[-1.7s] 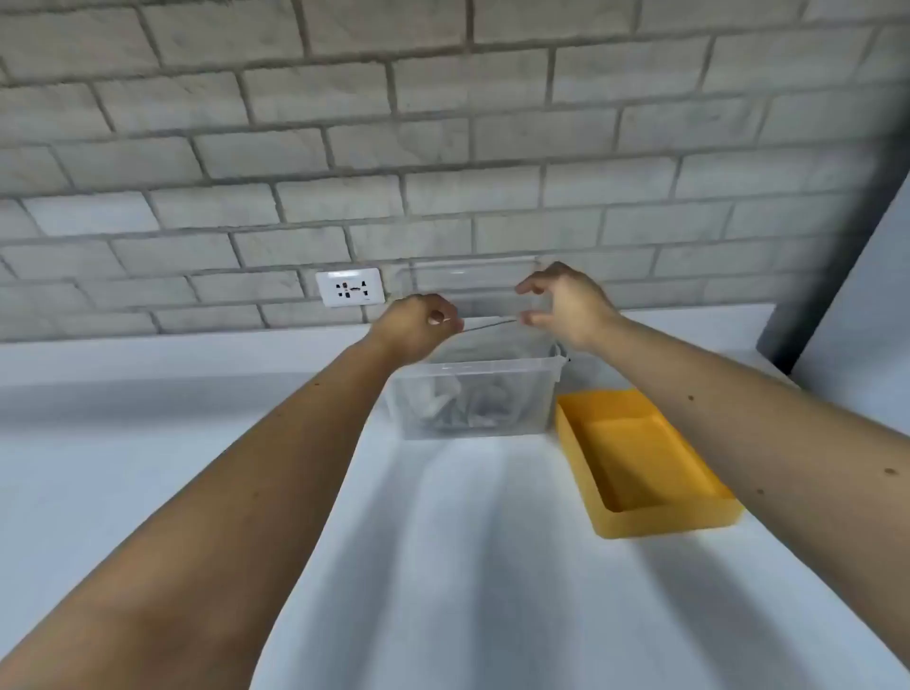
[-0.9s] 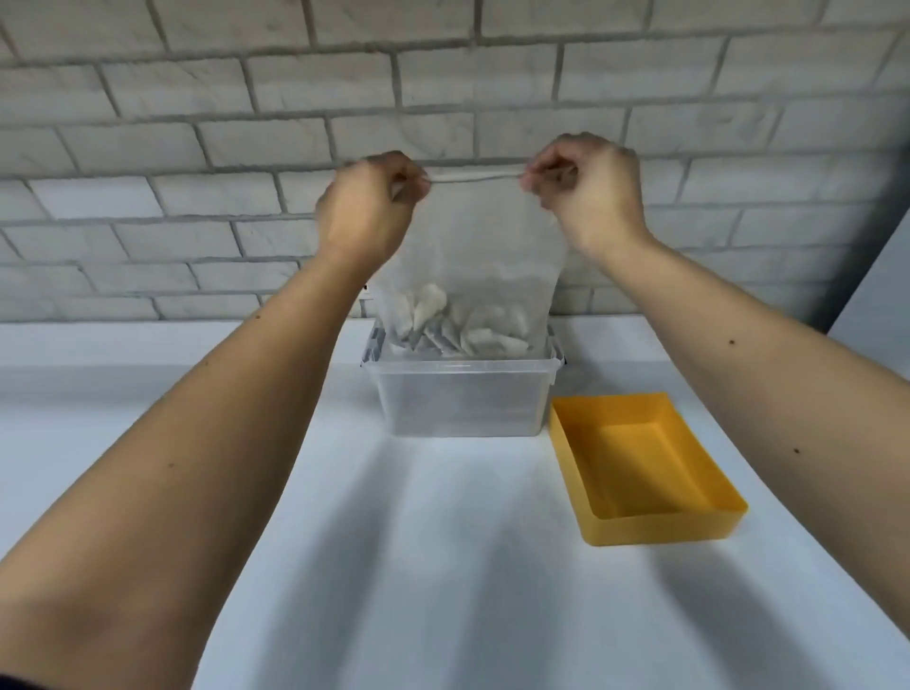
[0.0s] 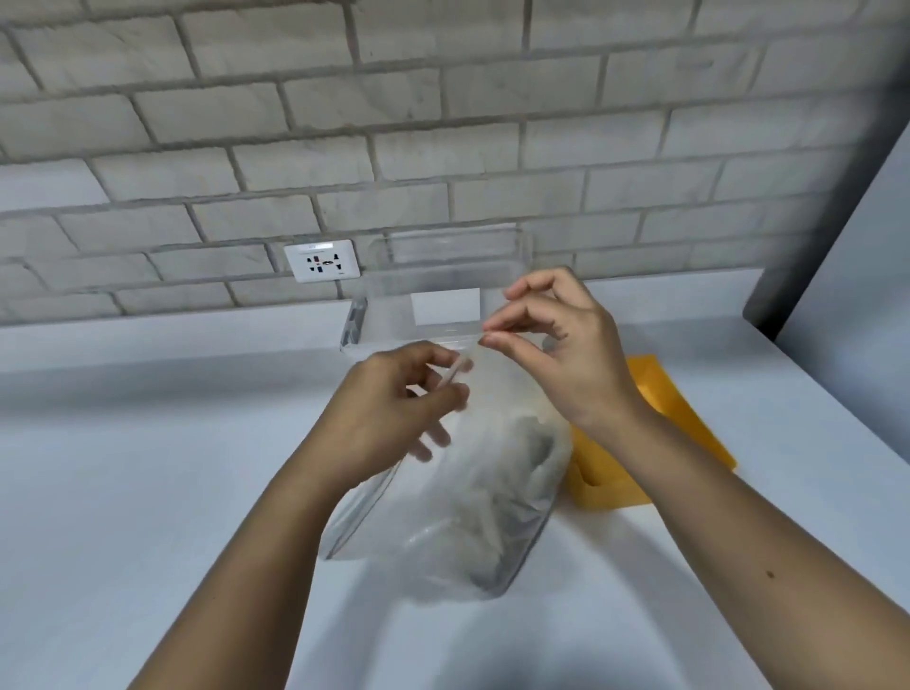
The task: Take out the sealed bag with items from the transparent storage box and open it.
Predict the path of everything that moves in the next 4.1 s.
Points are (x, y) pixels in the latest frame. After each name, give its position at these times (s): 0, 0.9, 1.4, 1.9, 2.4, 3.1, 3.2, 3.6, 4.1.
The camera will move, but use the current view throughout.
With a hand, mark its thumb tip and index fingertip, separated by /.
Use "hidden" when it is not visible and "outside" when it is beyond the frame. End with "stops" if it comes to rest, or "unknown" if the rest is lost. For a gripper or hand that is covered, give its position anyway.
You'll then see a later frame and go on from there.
clear zip bag of tea bags: (462, 484) (466, 487) (463, 494) (456, 501) (463, 498) (467, 494) (469, 494) (479, 487) (475, 508)
left hand: (463, 386)/(470, 375) (485, 373)/(489, 353) (464, 350)/(485, 362) (453, 350)/(469, 355) (477, 410)/(467, 430) (450, 401)/(461, 402) (459, 402)/(468, 404) (458, 402)/(473, 403) (473, 438)/(479, 448)
right hand: (488, 335)/(490, 325) (505, 339)/(496, 349) (501, 348)/(482, 360) (500, 344)/(493, 363) (482, 377)/(483, 403) (487, 412)/(482, 423) (486, 406)/(482, 429) (514, 406)/(505, 426) (488, 426)/(483, 445)

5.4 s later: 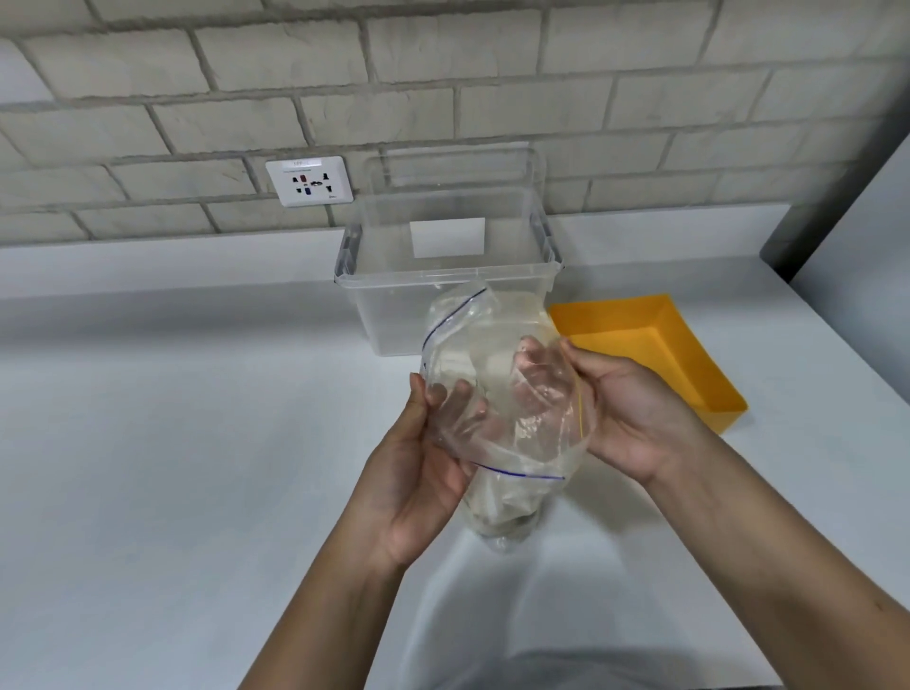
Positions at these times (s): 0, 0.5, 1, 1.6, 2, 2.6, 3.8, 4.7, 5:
clear zip bag of tea bags: (502, 420) (487, 428) (498, 454) (494, 473) (493, 479) (489, 436) (471, 451) (493, 430) (475, 423)
left hand: (423, 367)/(446, 395) (398, 402)/(409, 393) (435, 365)/(447, 417) (482, 436)/(456, 411) (443, 402)/(460, 431) (408, 382)/(436, 402) (434, 389)/(412, 387) (436, 326)/(436, 321) (387, 372)/(395, 359)
right hand: (550, 338)/(524, 343) (546, 354)/(554, 360) (535, 344)/(534, 359) (552, 394)/(532, 414) (546, 395)/(541, 412) (535, 345)/(523, 356) (524, 394)/(522, 390) (521, 374)/(533, 348) (530, 379)/(541, 378)

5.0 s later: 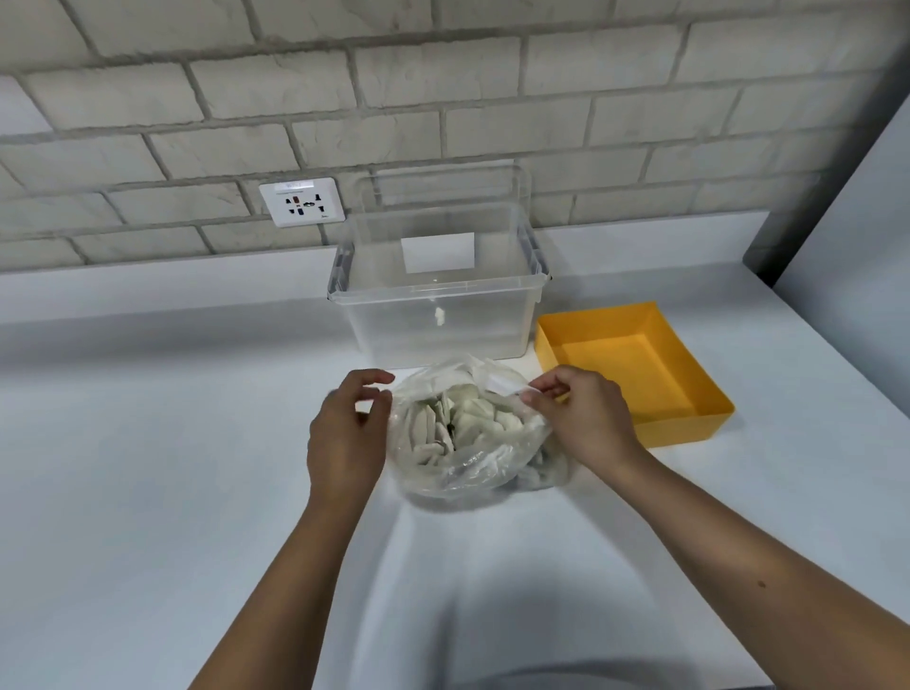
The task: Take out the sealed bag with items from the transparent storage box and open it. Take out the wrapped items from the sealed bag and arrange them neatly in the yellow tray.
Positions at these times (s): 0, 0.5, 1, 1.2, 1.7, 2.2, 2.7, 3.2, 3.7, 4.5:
clear zip bag of tea bags: (469, 434) (472, 445) (464, 440) (464, 441) (456, 427) (459, 409) (459, 423) stops
stack of white tea bags: hidden hidden hidden hidden hidden hidden hidden hidden (438, 412) (396, 387)
left hand: (381, 386)/(388, 374) (403, 394)/(437, 412) (385, 407)/(376, 419) (400, 450)/(415, 453) (420, 457)/(409, 381) (422, 453)/(398, 373) (414, 459)/(402, 379) (415, 425)/(420, 400) (435, 395)/(426, 395) (396, 381)/(391, 395)
right hand: (522, 389)/(532, 388) (528, 385)/(519, 397) (518, 375)/(514, 379) (512, 406)/(498, 408) (498, 445)/(481, 375) (505, 437)/(509, 357) (505, 446)/(509, 368) (499, 408)/(498, 385) (470, 428)/(469, 397) (430, 432)/(448, 420)

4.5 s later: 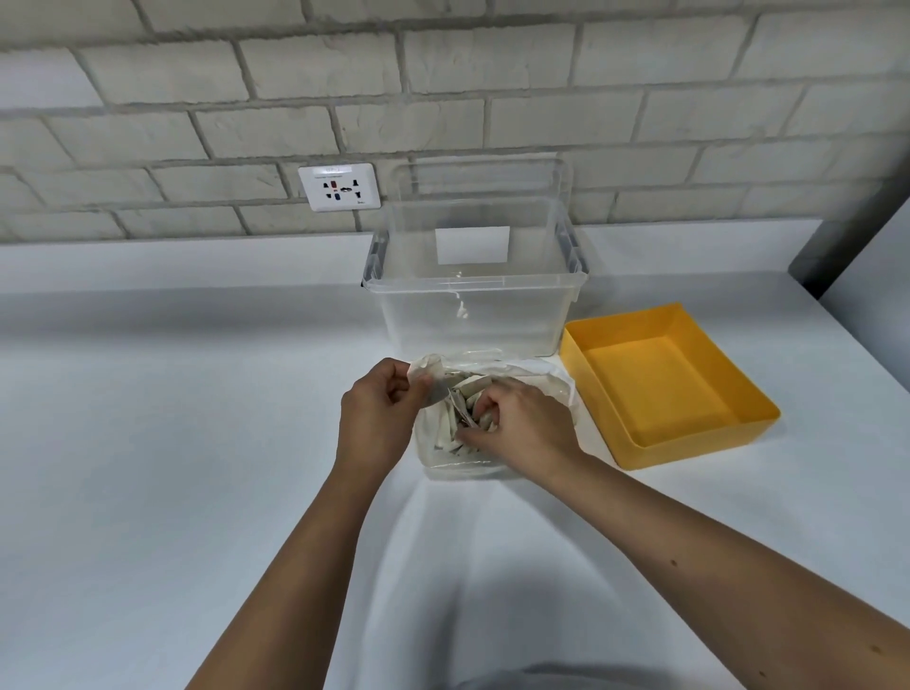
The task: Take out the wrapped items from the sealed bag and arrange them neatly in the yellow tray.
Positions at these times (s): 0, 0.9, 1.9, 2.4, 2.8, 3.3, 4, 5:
stack of white tea bags: (428, 378) (480, 402) (440, 394) (480, 402) (467, 400) (467, 395) (495, 396) (460, 400)
left hand: (428, 372)/(422, 386) (460, 380)/(480, 392) (427, 384)/(434, 389) (461, 383)/(476, 395) (463, 398)/(456, 414) (463, 391)/(463, 402) (485, 384)/(499, 395) (450, 382)/(453, 391)
right hand: (458, 425)/(476, 415) (484, 385)/(480, 363) (489, 382)/(479, 376) (491, 385)/(498, 380) (502, 412)/(503, 404) (525, 405)/(532, 410) (525, 402)/(513, 389) (513, 411)/(517, 408)

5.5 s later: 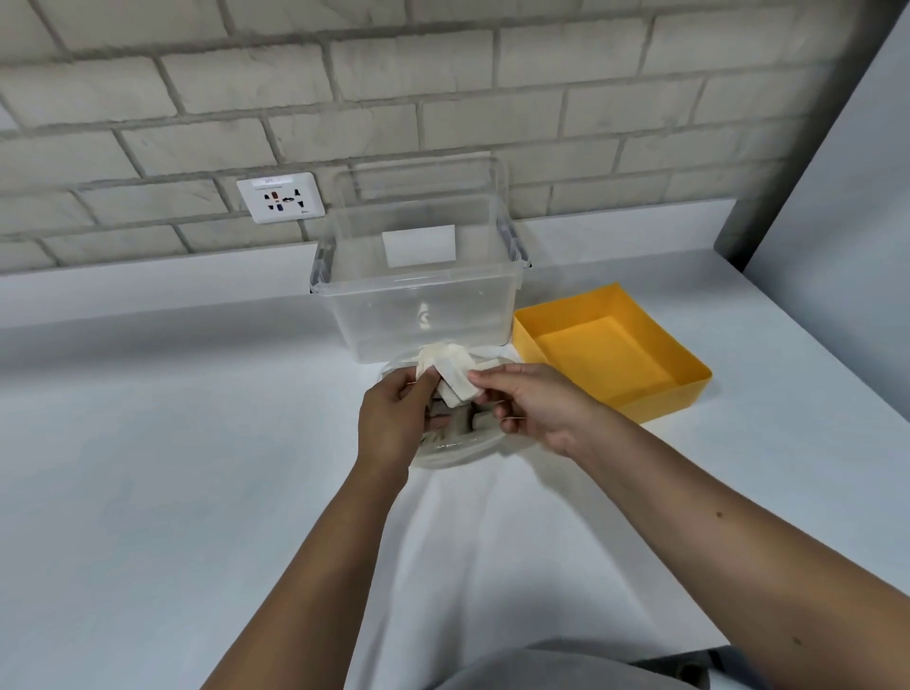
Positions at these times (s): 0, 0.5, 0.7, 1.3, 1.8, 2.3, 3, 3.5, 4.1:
stack of white tea bags: (449, 374) (417, 361) (390, 358) (410, 370) (503, 359) (520, 346) (522, 351) (526, 354) (533, 375)
white tea bag: hidden hidden hidden (473, 376) (598, 376) (586, 361) (552, 337) (553, 319) (553, 319)
yellow tray: (610, 356) (610, 356) (610, 356) (610, 356) (607, 359) (618, 372) stops
left hand: (431, 371)/(441, 378) (420, 351)/(415, 378) (388, 347)/(388, 374) (402, 360)/(411, 372) (492, 354)/(499, 372) (514, 340)/(525, 343) (515, 345)/(526, 340) (527, 347)/(535, 342) (535, 368)/(543, 373)
right hand: (464, 379)/(473, 385) (465, 353)/(464, 369) (484, 372)/(472, 371) (484, 369)/(487, 367) (613, 363)/(606, 369) (597, 347)/(578, 350) (552, 327)/(553, 319) (539, 333)/(542, 328) (582, 334)/(583, 332)

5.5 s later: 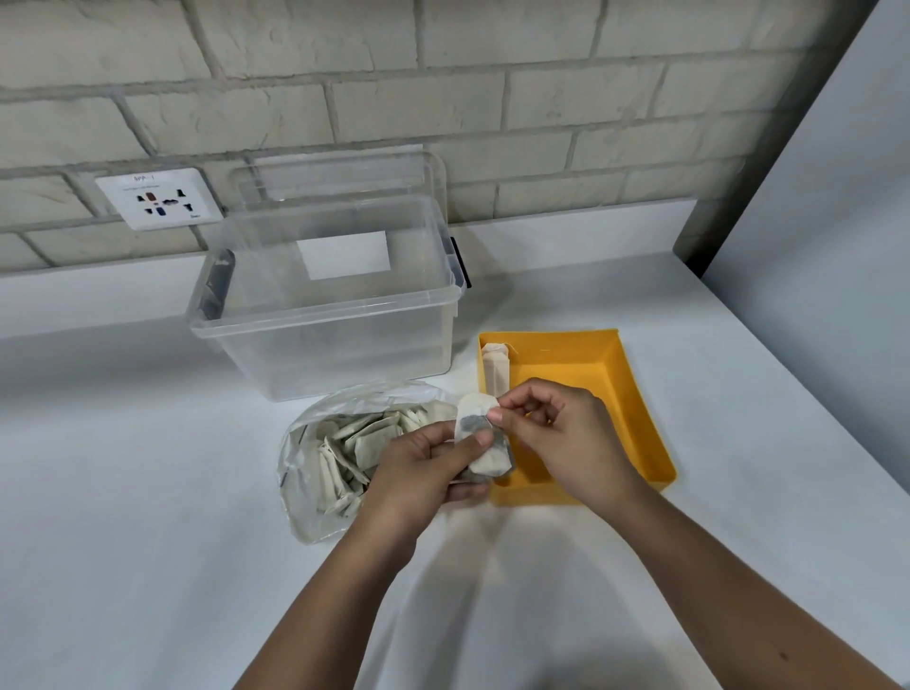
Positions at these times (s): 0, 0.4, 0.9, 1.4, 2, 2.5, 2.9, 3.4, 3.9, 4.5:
stack of white tea bags: (482, 435) (473, 429) (475, 430) (468, 433) (469, 433) (477, 432) (474, 439) (457, 434) (473, 438) (467, 424)
white tea bag: hidden hidden (492, 453) (526, 378) (499, 381) (499, 369) stops
white tea bag: hidden hidden hidden hidden hidden (472, 417) (517, 377) (500, 390) (499, 392) (502, 376)
left hand: (486, 434)/(493, 430) (453, 409)/(481, 423) (464, 421)/(487, 426) (454, 421)/(472, 419) (457, 424)/(474, 425) (462, 419)/(479, 423) (464, 437)/(474, 428) (448, 426)/(457, 425) (462, 427)/(472, 429) (459, 413)/(471, 415)
right hand: (489, 413)/(494, 409) (475, 465)/(475, 431) (485, 431)/(485, 404) (530, 375)/(540, 371) (499, 364)/(506, 362) (473, 407)/(481, 399) (532, 363)/(538, 364) (508, 377)/(513, 375) (506, 371)/(519, 363) (514, 407)/(520, 406)

